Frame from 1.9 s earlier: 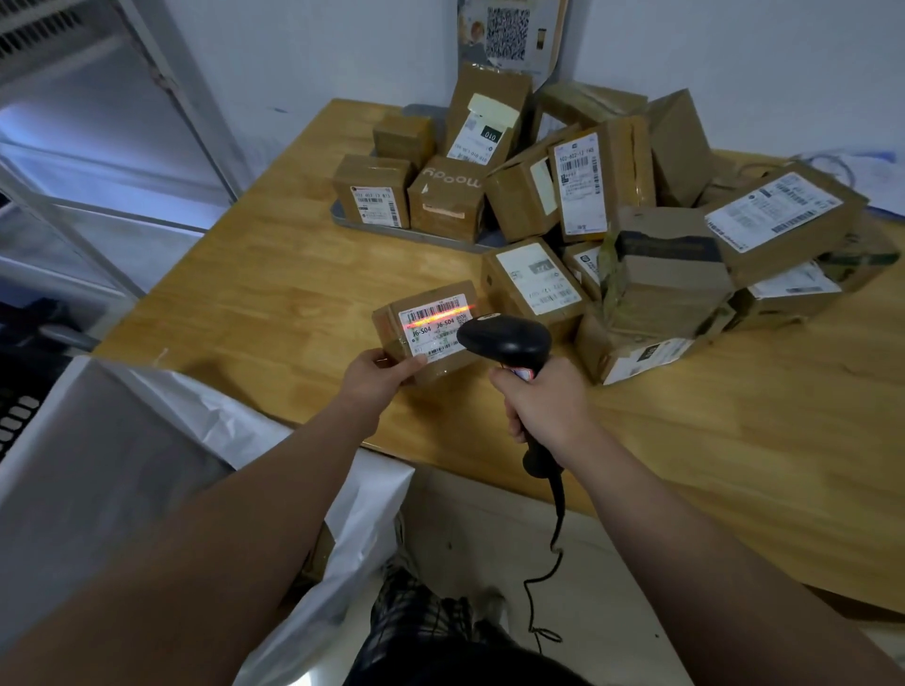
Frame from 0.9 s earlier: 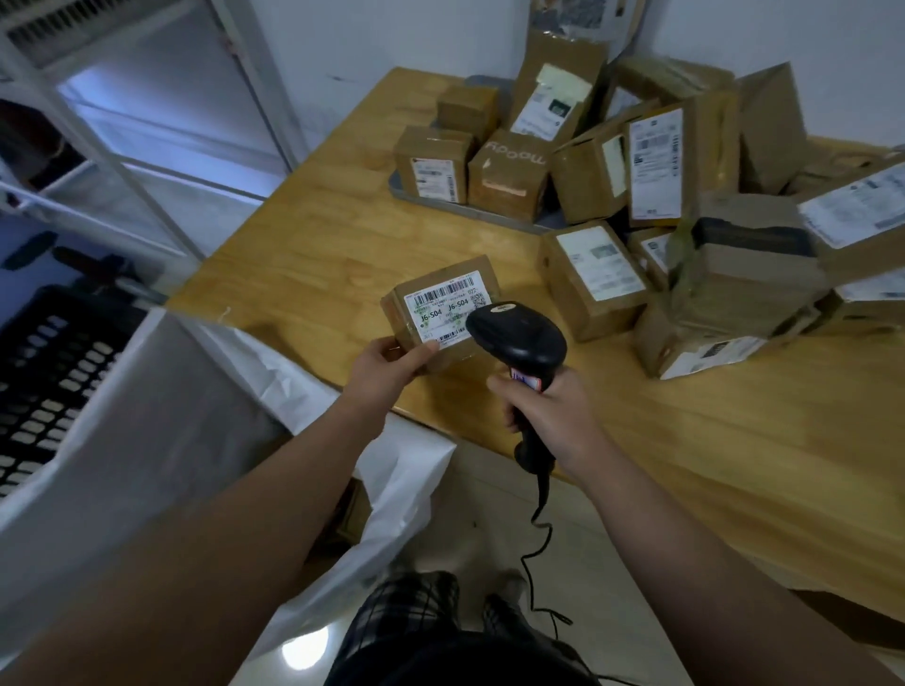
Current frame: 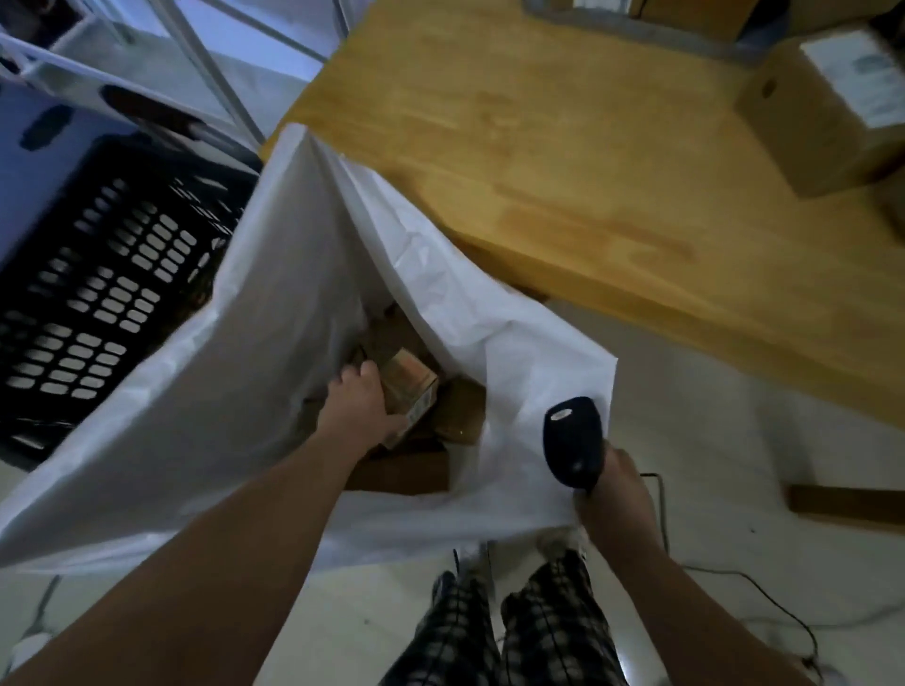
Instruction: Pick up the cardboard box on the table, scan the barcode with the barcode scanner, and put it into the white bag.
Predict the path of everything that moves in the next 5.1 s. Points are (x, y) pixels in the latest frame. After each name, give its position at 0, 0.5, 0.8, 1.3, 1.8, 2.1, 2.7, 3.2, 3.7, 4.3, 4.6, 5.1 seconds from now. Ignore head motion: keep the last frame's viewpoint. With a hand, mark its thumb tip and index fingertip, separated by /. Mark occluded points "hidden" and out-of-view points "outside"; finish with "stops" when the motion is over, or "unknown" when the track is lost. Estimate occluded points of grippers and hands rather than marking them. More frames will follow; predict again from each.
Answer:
black handheld barcode scanner: (574, 444) (585, 440) (599, 416) (860, 283) outside outside outside outside outside outside outside outside
small cardboard box with barcode label: (406, 392) (434, 417) (429, 422) stops
cardboard box with black tape: outside outside outside outside outside outside outside outside outside outside outside (845, 14)
left hand: (409, 418)/(369, 368) (442, 408)/(402, 366) (465, 376)/(418, 335) (644, 227)/(584, 188) outside outside outside outside outside outside outside outside
right hand: (593, 486)/(585, 468) (600, 481)/(600, 453) (608, 465)/(611, 437) (835, 345)/(853, 330) outside outside outside outside outside outside outside outside

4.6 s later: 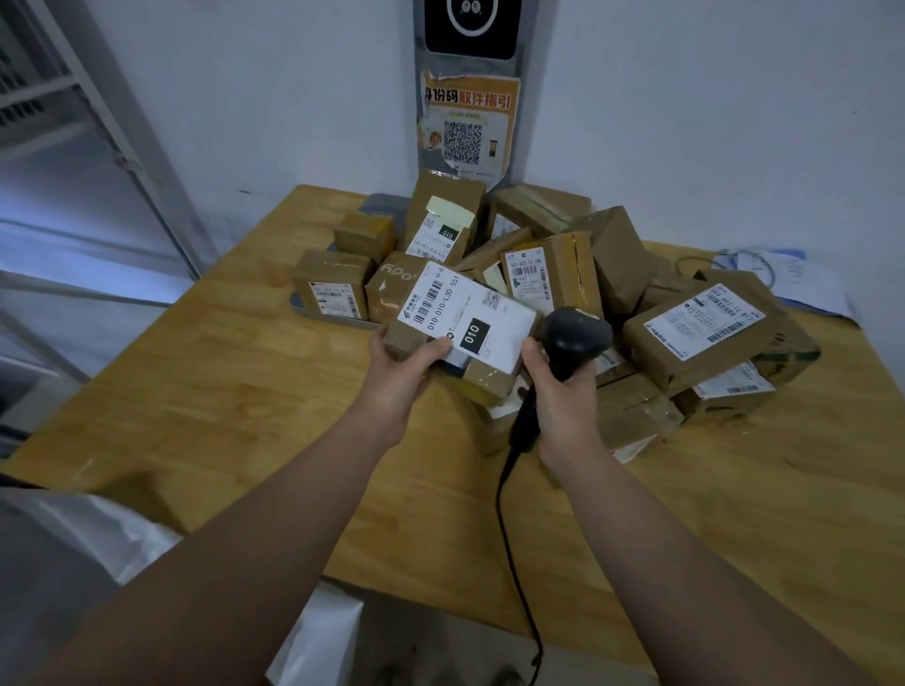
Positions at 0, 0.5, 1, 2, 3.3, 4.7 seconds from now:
black handheld barcode scanner: (570, 351) (499, 364) (490, 364) (485, 369) (216, 601) (223, 627)
cardboard box with black tape: (460, 330) (431, 375) (411, 361) (393, 364) (146, 637) outside
left hand: (448, 344)/(403, 321) (421, 360)/(384, 328) (403, 364)/(362, 318) (386, 368)/(334, 325) outside/(117, 623) outside/(132, 648)
right hand: (521, 343)/(556, 328) (467, 382)/(472, 369) (467, 391)/(475, 402) (456, 386)/(478, 417) (214, 634)/(233, 601) (222, 673)/(230, 643)

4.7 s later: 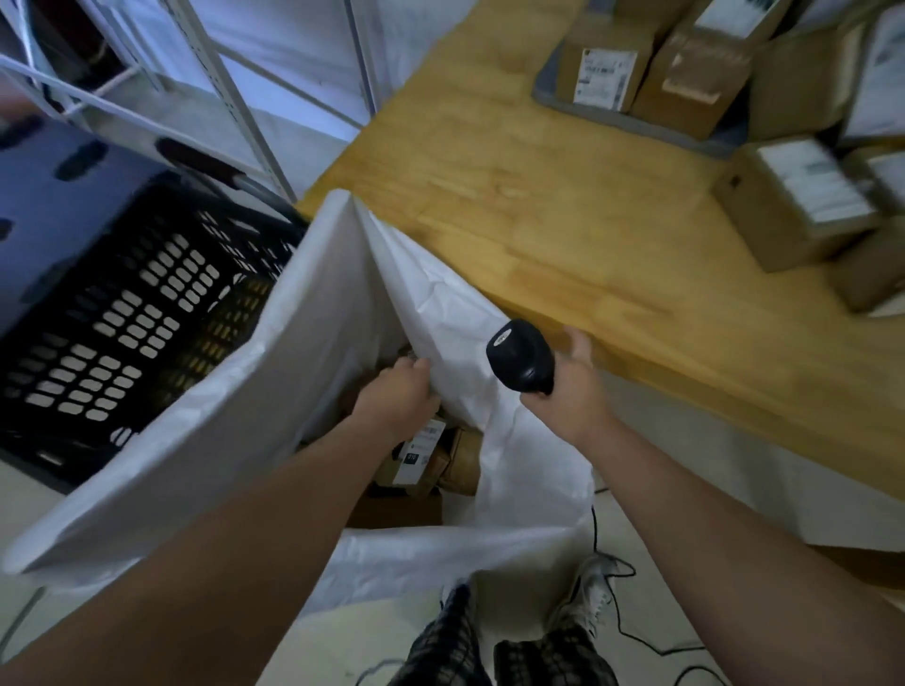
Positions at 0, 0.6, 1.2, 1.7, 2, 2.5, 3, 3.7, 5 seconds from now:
black handheld barcode scanner: (520, 359) outside outside outside (865, 151) outside outside outside outside
cardboard box with pale label: (795, 201) (795, 201) (815, 194) (741, 190) (734, 199) (797, 150) outside outside (832, 186)
left hand: (436, 391)/(430, 365) (787, 229)/(772, 185) (801, 258)/(831, 193) (765, 219)/(748, 178) (705, 214)/(741, 144) (845, 152)/(715, 155) outside outside (801, 178)/(746, 200)
right hand: (522, 392)/(524, 374) outside outside (887, 156)/(888, 169) (828, 170)/(842, 170) outside/(901, 138) outside outside outside

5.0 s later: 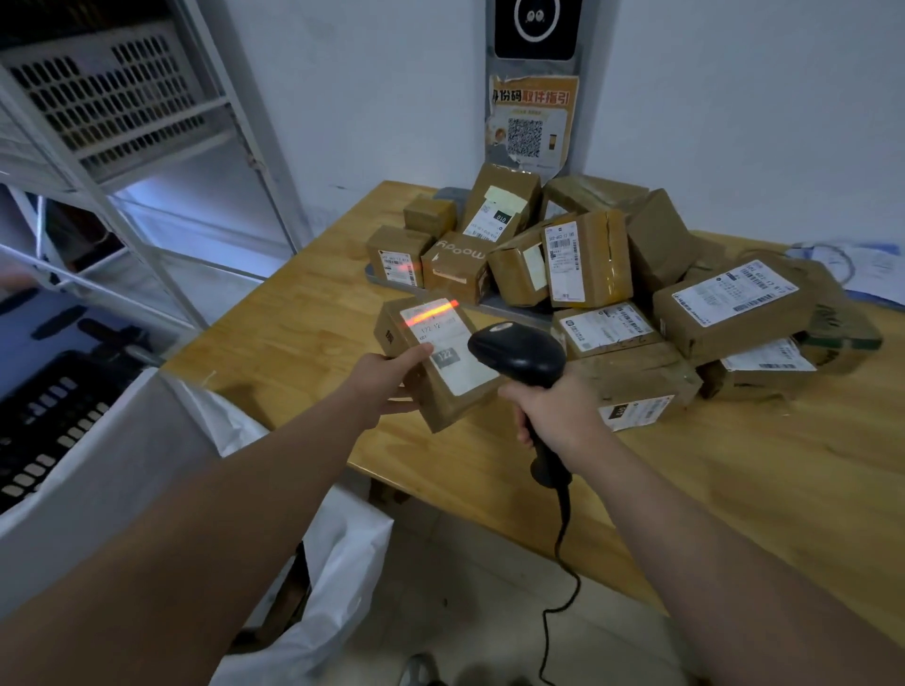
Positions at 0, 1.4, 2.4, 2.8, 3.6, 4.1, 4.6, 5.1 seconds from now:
black handheld barcode scanner: (523, 365) (355, 362) (300, 470) (305, 469) (399, 429) (662, 380) (714, 366) (633, 347)
cardboard box with pale label: (438, 356) (306, 402) (235, 513) (263, 531) (255, 547) stops
clear-taped cardboard box with 010 label: (636, 388) (636, 388) (636, 388) (636, 388) (636, 388) (636, 388) (633, 388) (537, 371)
left hand: (430, 349)/(420, 362) (300, 410)/(261, 379) (226, 522)/(252, 475) (264, 524)/(273, 515) (301, 445)/(313, 429) (535, 372)/(535, 345) (622, 418)/(601, 345) (518, 332)/(487, 292)
right hand: (501, 390)/(514, 415) (333, 392)/(343, 402) (301, 489)/(304, 472) (308, 486)/(308, 468) (402, 469)/(401, 477) (636, 401)/(643, 418) (689, 381)/(690, 390) (598, 366)/(618, 359)

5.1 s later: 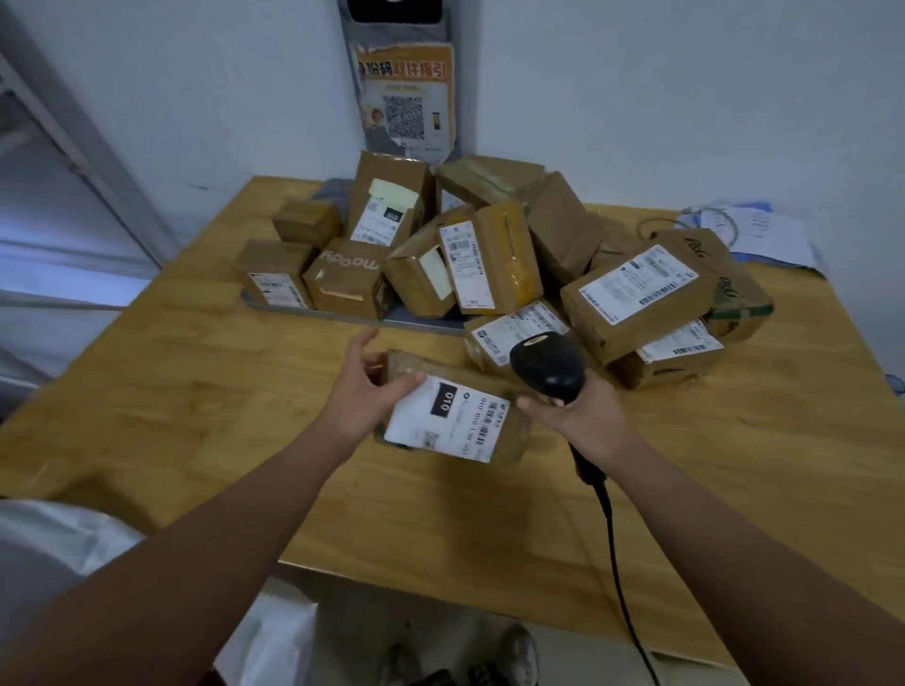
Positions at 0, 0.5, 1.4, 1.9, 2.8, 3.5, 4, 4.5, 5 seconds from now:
black handheld barcode scanner: (552, 372) (472, 340) (423, 329) (377, 349) (350, 377) (201, 637) outside outside (299, 677)
clear-taped cardboard box with 010 label: (452, 410) (338, 310) (334, 322) (316, 335) (272, 377) outside outside outside outside
left hand: (423, 372)/(381, 325) (288, 307)/(259, 296) (332, 331)/(343, 325) (327, 347)/(320, 342) (285, 393)/(245, 369) outside outside outside outside/(156, 666)
right hand: (518, 400)/(538, 388) (424, 353)/(444, 337) (376, 340)/(382, 327) (347, 359)/(361, 392) (319, 400)/(339, 432) outside/(199, 675) outside outside outside

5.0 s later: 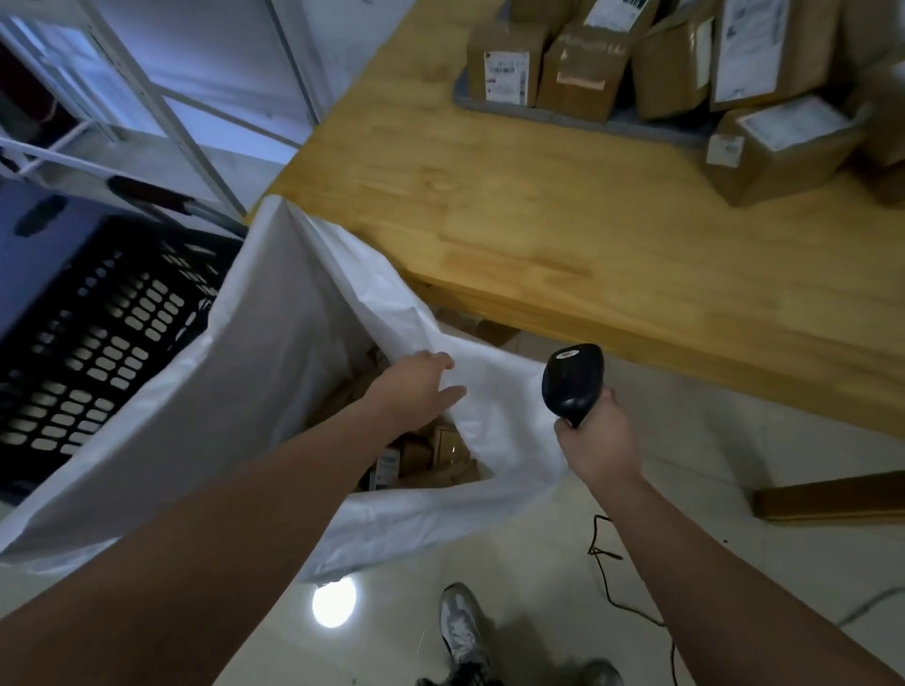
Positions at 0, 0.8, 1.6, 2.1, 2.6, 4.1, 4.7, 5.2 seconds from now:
black handheld barcode scanner: (573, 383) outside (837, 0) (828, 12) (852, 36) (846, 67) outside outside
cardboard box with yellow tape: (771, 50) (771, 50) (748, 43) (740, 50) (751, 82) (768, 98) outside (767, 29)
left hand: (463, 385)/(451, 361) (760, 114)/(729, 96) (738, 23)/outside (734, 30)/outside (768, 42)/outside (769, 77)/(737, 99) outside (786, 51)/(762, 50)
right hand: (565, 419)/(581, 395) (869, 117)/(899, 127) (781, 29)/(827, 4) (784, 38)/(825, 20) (807, 59)/(836, 46) (808, 83)/(825, 69) outside outside

